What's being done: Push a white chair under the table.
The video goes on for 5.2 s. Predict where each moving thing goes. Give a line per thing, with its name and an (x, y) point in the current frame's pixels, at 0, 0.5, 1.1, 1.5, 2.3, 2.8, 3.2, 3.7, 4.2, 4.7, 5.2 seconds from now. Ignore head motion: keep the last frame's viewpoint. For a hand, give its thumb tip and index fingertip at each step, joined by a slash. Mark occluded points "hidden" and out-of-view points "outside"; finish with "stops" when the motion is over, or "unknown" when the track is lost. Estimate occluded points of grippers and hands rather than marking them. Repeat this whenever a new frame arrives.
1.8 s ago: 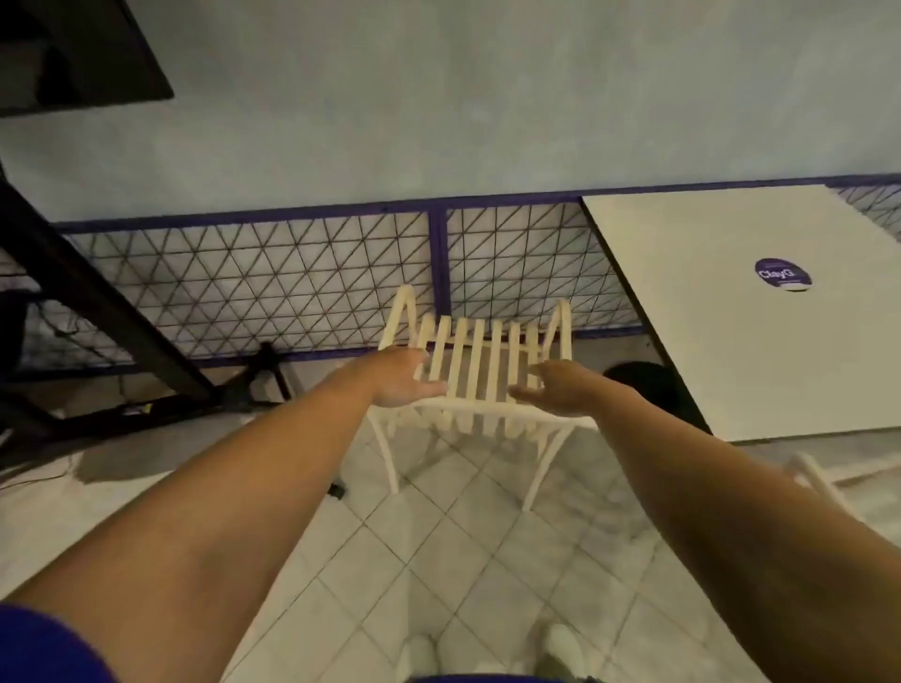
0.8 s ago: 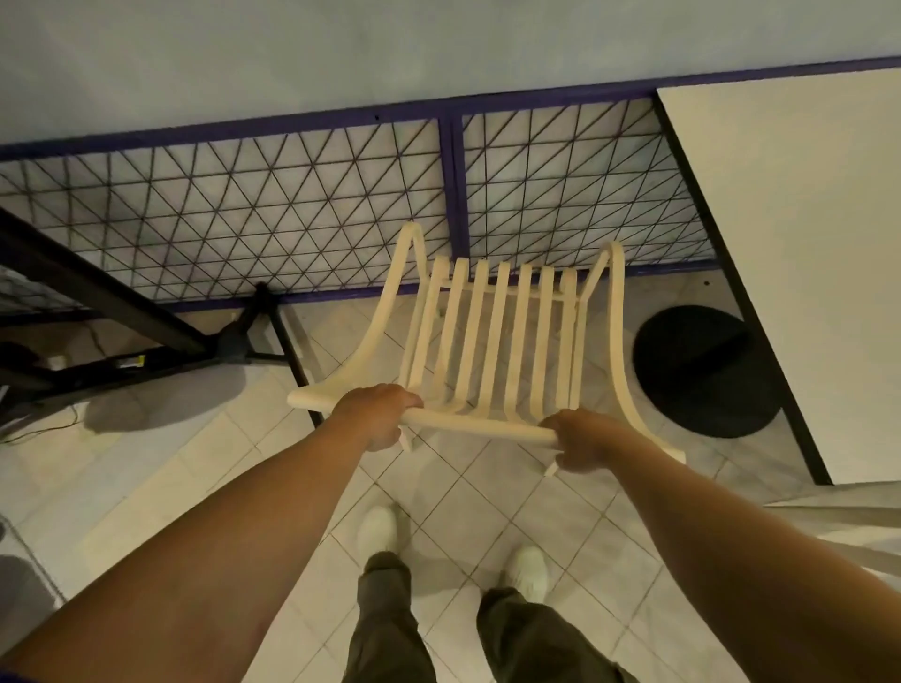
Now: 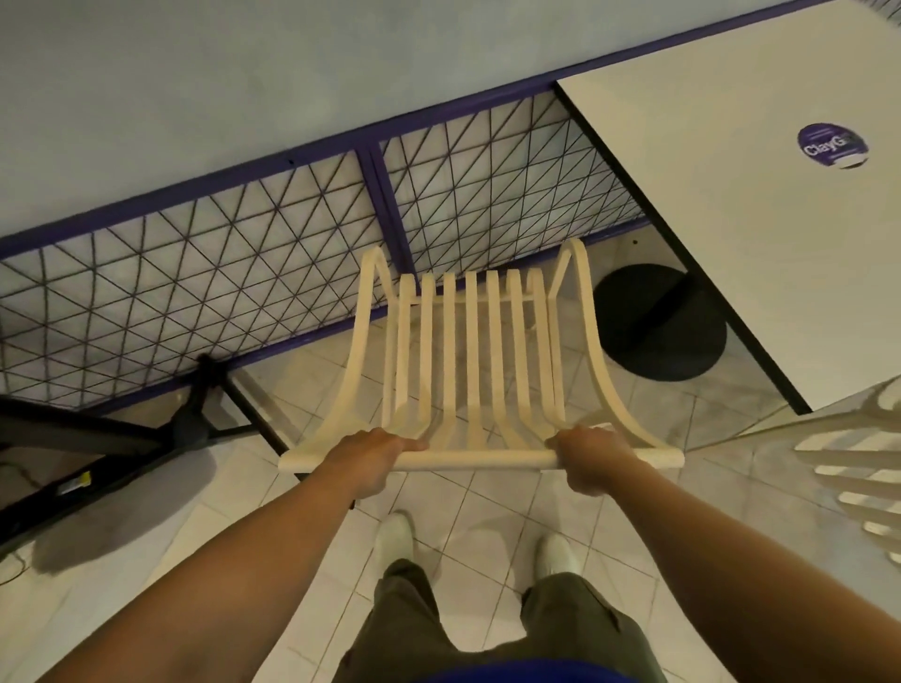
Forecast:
white slatted armchair: (474, 387) (473, 382) (473, 375) (482, 375) (479, 364) (489, 350) (492, 345) (495, 350) (490, 324) (495, 307) (497, 310)
left hand: (374, 478)/(426, 436) (349, 424)/(410, 416) (367, 423)/(411, 408) (350, 406)/(413, 406) (351, 373)/(410, 382) (359, 324)/(410, 343) (367, 308)/(415, 329) (363, 305)/(414, 325) (371, 277)/(388, 287) (385, 232)/(397, 246) (379, 236)/(418, 259)
right hand: (568, 473)/(552, 455) (531, 491)/(522, 474) (519, 491)/(510, 474) (537, 505)/(515, 453) (517, 491)/(503, 441) (486, 470)/(482, 428) (469, 451)/(472, 419) (469, 448)/(473, 431) (455, 413)/(458, 398) (439, 371)/(445, 359) (429, 367)/(438, 354)

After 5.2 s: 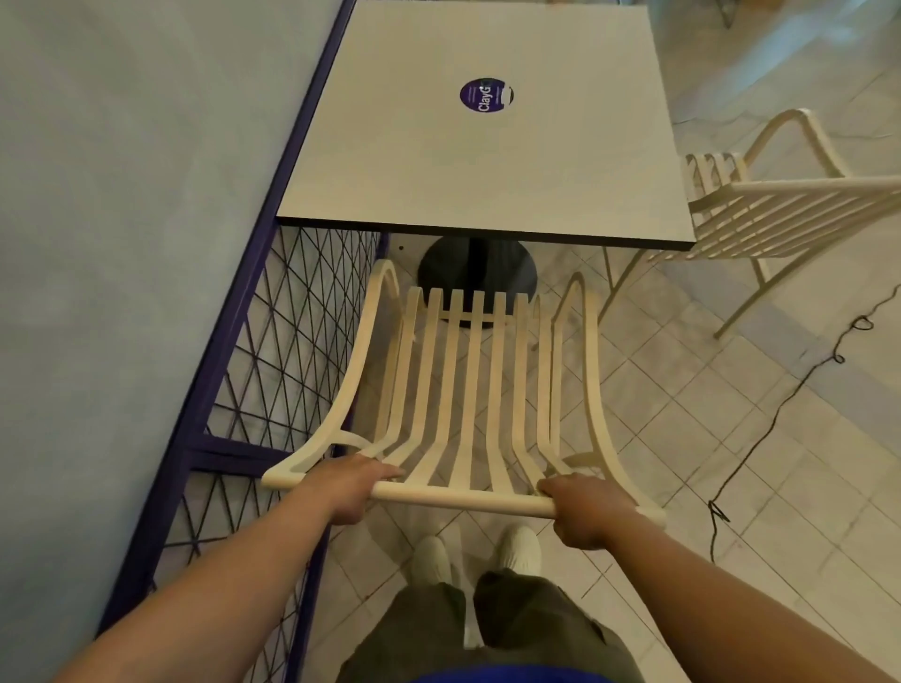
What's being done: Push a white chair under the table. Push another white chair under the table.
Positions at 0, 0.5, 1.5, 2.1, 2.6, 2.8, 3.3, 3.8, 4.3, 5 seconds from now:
white slatted armchair: (472, 408) (465, 408) (462, 390) (454, 384) (452, 387) (667, 245) stops
left hand: (362, 502)/(411, 467) (356, 494)/(393, 465) (352, 460)/(408, 435) (336, 454)/(397, 429) (398, 465)/(402, 429) (417, 453)/(413, 425) (612, 482)/(598, 445) (793, 519)/(754, 473) (845, 398)/(800, 374) outside/(865, 233)
right hand: (553, 520)/(537, 501) (560, 516)/(539, 495) (547, 485)/(522, 460) (535, 481)/(511, 455) (491, 477)/(510, 439) (502, 442)/(524, 430) (671, 508)/(679, 496) (827, 556)/(825, 546) (894, 418)/(884, 419) outside

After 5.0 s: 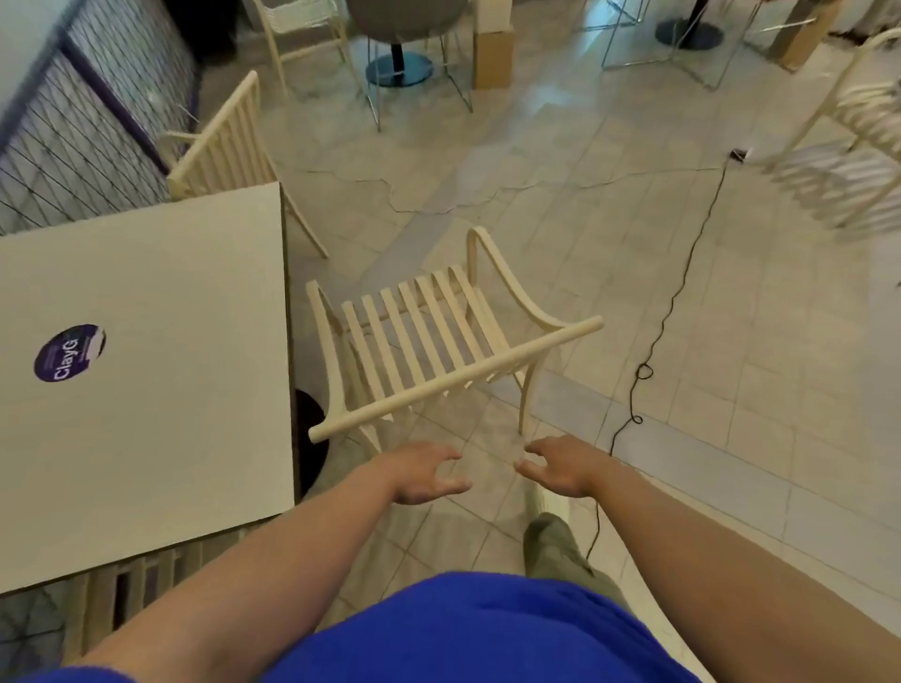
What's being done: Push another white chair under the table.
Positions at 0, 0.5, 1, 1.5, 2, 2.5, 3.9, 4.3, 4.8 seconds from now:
white slatted armchair: (429, 345) (429, 345) (442, 349) (440, 350) (440, 335) (448, 320) (443, 301) (440, 304) (431, 313)
left hand: (474, 483)/(459, 450) (487, 386)/(477, 378) (396, 419)/(426, 393) (396, 416)/(433, 379) (444, 392)/(459, 351) (500, 351)/(496, 314) (535, 286)/(506, 260) (538, 284)/(507, 256) (533, 286)/(500, 262)
right hand: (514, 460)/(526, 441) (530, 359)/(534, 356) (541, 359)/(509, 356) (547, 349)/(510, 344) (555, 298)/(522, 306) (555, 242)/(528, 260) (517, 193)/(498, 212) (509, 190)/(495, 211) (497, 188)/(488, 209)

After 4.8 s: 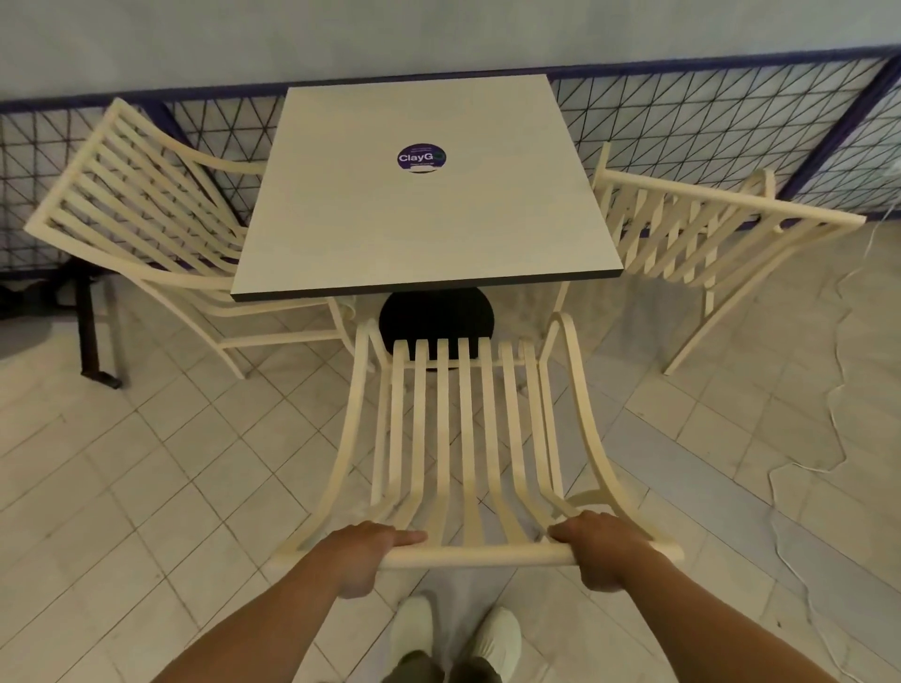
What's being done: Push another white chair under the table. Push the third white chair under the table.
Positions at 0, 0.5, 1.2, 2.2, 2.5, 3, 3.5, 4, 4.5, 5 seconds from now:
white slatted armchair: (465, 453) (468, 454) (454, 420) (448, 416) (430, 393) stops
left hand: (362, 566)/(429, 529) (360, 565)/(424, 523) (345, 490)/(399, 455) (396, 539)/(408, 475) (437, 562)/(445, 490) (506, 655)/(523, 575) outside/(672, 656) (794, 625)/(767, 563) (805, 378)/(782, 351) (807, 241)/(782, 221)
right hand: (587, 570)/(554, 545) (585, 557)/(539, 515) (550, 489)/(516, 465) (523, 505)/(515, 463) (527, 538)/(531, 483) (604, 665)/(626, 603) outside outside outside (887, 228)/(869, 207)

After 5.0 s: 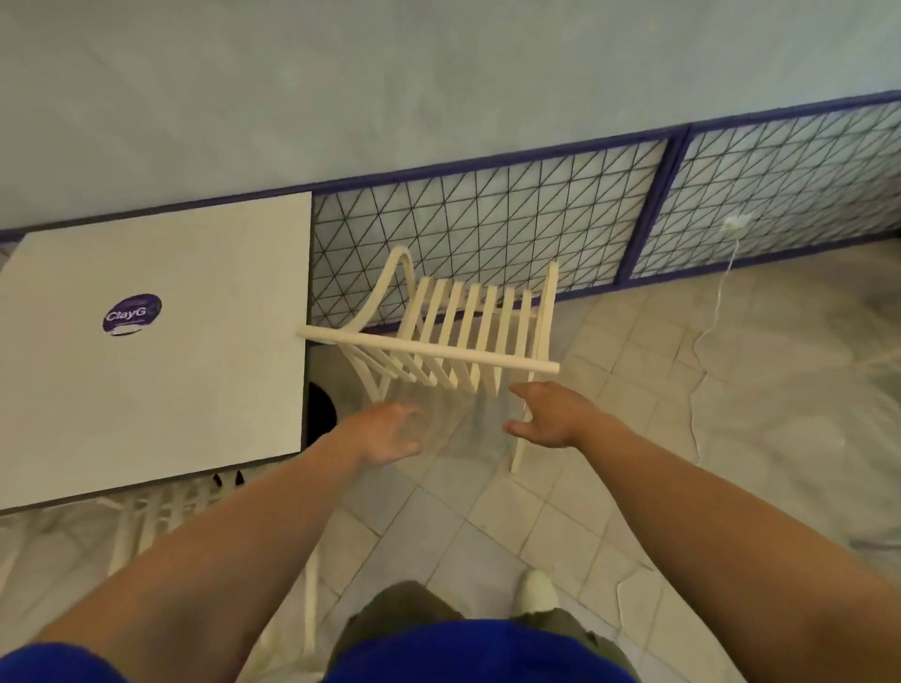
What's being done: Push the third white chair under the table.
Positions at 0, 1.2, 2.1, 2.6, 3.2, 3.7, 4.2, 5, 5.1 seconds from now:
white slatted armchair: (458, 341) (449, 338) (472, 342) (466, 353) (457, 352) (467, 347) (483, 340) (474, 342) (474, 341)
left hand: (424, 443)/(423, 405) (353, 351)/(396, 340) (411, 380)/(447, 356) (459, 405)/(480, 371) (474, 403)/(480, 371) (464, 413)/(478, 372) (515, 393)/(519, 362) (556, 363)/(538, 333) (559, 362)/(539, 335)
right hand: (505, 423)/(510, 382) (481, 376)/(460, 351) (549, 363)/(510, 350) (570, 337)/(531, 339) (576, 325)/(551, 320) (576, 333)/(535, 331) (593, 307)/(559, 319) (580, 263)/(559, 274) (583, 261)/(561, 272)

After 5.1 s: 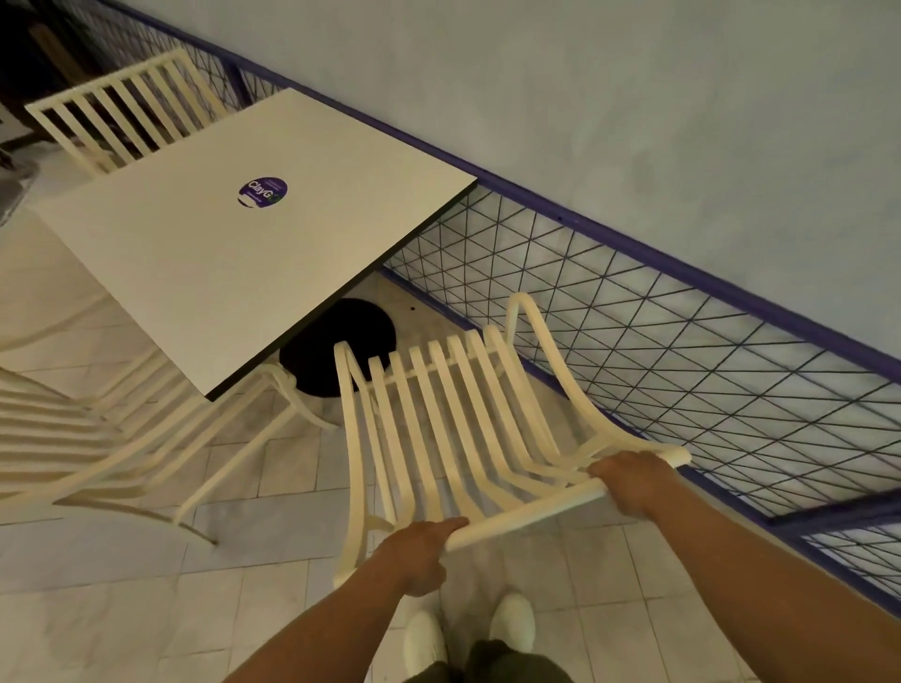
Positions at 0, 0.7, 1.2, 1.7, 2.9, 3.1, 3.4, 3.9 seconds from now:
white slatted armchair: (462, 439) (505, 429) (522, 406) (513, 376) (525, 328) (524, 323) (520, 322) (507, 315)
left hand: (442, 569)/(469, 516) (445, 559)/(476, 505) (509, 523)/(527, 472) (543, 474)/(550, 424) (551, 419)/(549, 377) (550, 415)/(537, 374) (541, 425)/(539, 381) (525, 412)/(523, 369)
right hand: (620, 494)/(588, 476) (618, 488)/(585, 480) (653, 420)/(603, 418) (651, 354)/(611, 354) (634, 311)/(596, 319) (631, 311)/(595, 316) (628, 308)/(589, 318) (611, 299)/(574, 310)

